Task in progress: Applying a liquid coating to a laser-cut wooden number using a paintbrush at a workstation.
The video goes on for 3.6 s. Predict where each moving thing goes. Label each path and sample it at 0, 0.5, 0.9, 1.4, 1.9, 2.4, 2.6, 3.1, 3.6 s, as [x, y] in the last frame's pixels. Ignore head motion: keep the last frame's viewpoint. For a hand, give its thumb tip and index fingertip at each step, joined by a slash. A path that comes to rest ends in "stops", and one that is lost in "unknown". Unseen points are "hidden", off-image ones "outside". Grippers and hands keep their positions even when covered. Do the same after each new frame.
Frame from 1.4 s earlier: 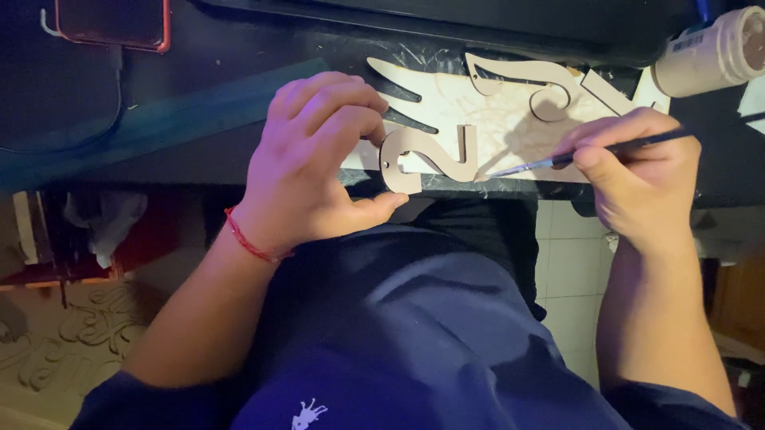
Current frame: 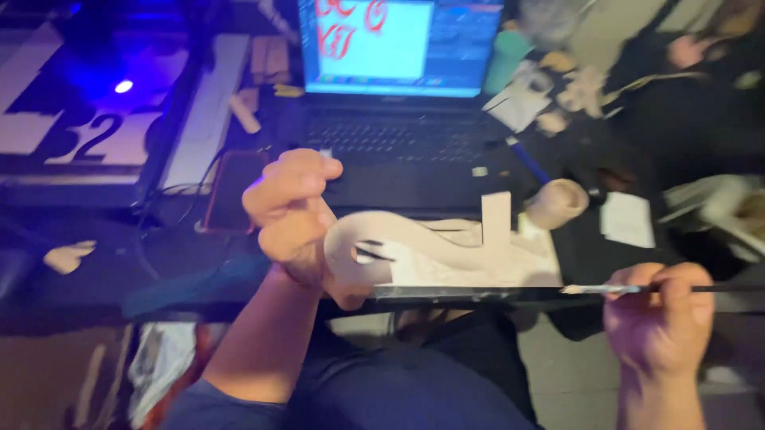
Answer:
wooden number 2: [424, 242] [511, 246] [399, 251] [395, 246] stops
wooden number 1: [514, 239] [514, 239] [514, 239] [514, 239] [514, 239] [521, 248] [518, 252] [582, 247] [607, 280]
black-handled paintbrush: [663, 288] [757, 351] [651, 322] [620, 306] [701, 289] [739, 351] [749, 354] outside [734, 286]
left hand: [353, 297]/[322, 223] [446, 303]/[418, 215] [376, 273]/[361, 230] [369, 249]/[363, 229] [444, 244]/[435, 251] [500, 237]/[506, 242] [501, 244]/[504, 242] [571, 258]/[575, 242] [587, 291]/[602, 299]
right hand: [675, 284]/[662, 286] outside/[762, 350] [667, 322]/[667, 319] [630, 310]/[630, 302] [724, 288]/[708, 288] outside/[752, 354] outside/[764, 357] outside [680, 266]/[707, 276]

